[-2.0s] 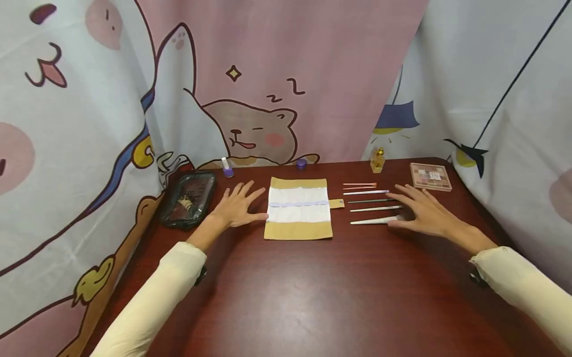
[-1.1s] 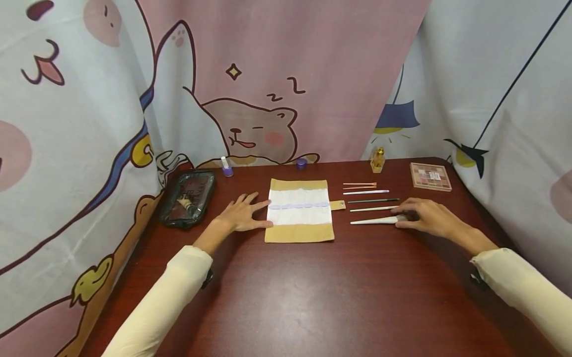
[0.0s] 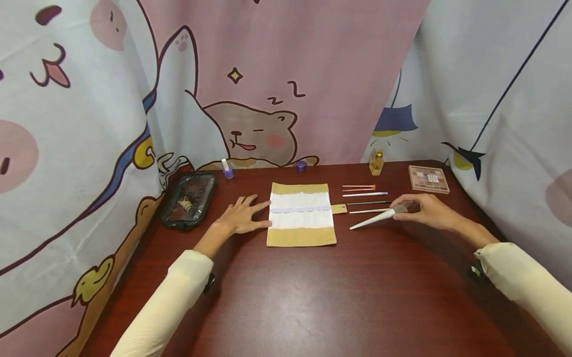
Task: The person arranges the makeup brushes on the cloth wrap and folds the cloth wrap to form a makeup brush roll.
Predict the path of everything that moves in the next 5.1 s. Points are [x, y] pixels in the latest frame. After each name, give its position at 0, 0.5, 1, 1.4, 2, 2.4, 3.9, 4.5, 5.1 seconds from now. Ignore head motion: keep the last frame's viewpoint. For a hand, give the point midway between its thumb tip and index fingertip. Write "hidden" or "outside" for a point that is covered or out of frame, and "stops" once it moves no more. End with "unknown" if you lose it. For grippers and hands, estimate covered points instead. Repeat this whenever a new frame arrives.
large white powder brush: [379, 217] [368, 205] [346, 197] [333, 193] [306, 189] [291, 185] [278, 206] [278, 211] [278, 212]
right hand: [400, 213] [384, 189] [361, 184] [340, 176] [310, 170] [297, 167] [283, 193] [283, 204] [288, 204]

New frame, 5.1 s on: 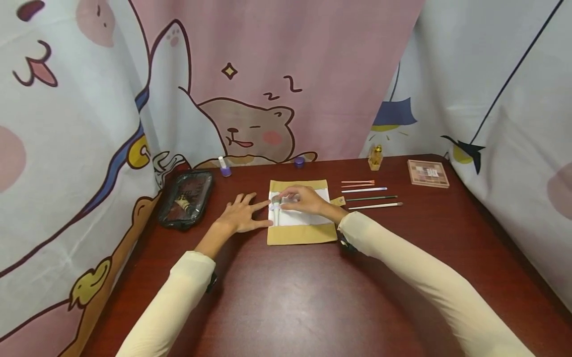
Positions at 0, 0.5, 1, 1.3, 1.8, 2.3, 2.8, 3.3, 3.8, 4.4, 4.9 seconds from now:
slim white makeup brush: [375, 206] [375, 206] [375, 206] [375, 206] [375, 206] [375, 206] [373, 207] [373, 201] [373, 196] [344, 187] [317, 185]
right hand: [286, 202] [310, 195] [336, 196] [350, 195] [383, 194] [404, 203] [401, 205] [402, 191] [392, 169] [356, 163] [327, 160]

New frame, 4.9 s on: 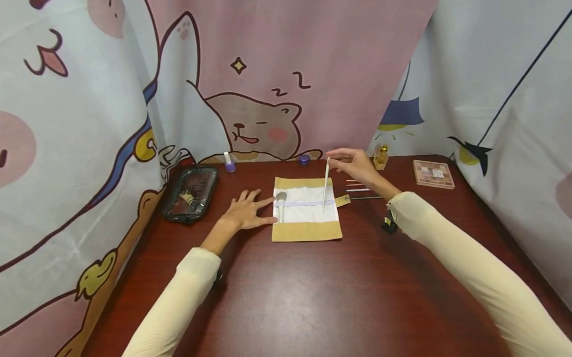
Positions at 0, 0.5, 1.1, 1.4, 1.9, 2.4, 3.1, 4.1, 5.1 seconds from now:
slim white makeup brush: [326, 182] [307, 178] [295, 177] [294, 184] [292, 199] [293, 206] stops
right hand: [334, 158] [314, 158] [303, 157] [300, 165] [299, 181] [298, 196] [308, 193] [357, 190] [400, 193]

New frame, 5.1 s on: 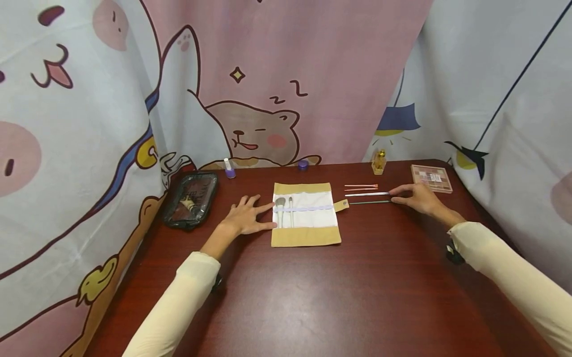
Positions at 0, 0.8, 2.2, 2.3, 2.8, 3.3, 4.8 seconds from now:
dark green makeup brush: [373, 202] [376, 203] [351, 189] [346, 188] [325, 182] [308, 182] [303, 206]
right hand: [398, 197] [402, 200] [362, 164] [356, 163] [333, 156] [316, 158] [308, 191]

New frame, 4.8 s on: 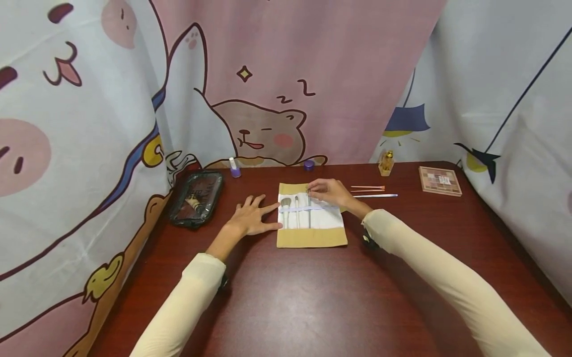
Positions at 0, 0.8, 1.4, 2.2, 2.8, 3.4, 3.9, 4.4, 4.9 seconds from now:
right hand: [314, 191] [313, 203] [322, 198] [355, 190] [386, 186] [395, 193] [396, 197] [399, 187] [386, 165]

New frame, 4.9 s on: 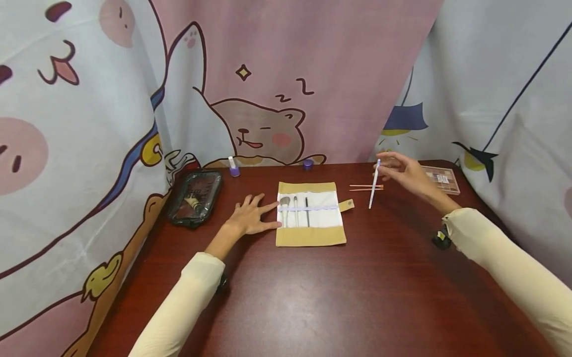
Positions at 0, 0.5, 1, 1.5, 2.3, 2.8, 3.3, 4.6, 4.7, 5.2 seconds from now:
lavender makeup brush: [374, 183] [354, 184] [337, 184] [322, 184] [317, 190] [317, 200] [318, 209] [318, 214] stops
right hand: [385, 164] [362, 162] [343, 162] [328, 162] [322, 170] [320, 183] [322, 193] [335, 196] [339, 194] [360, 187]

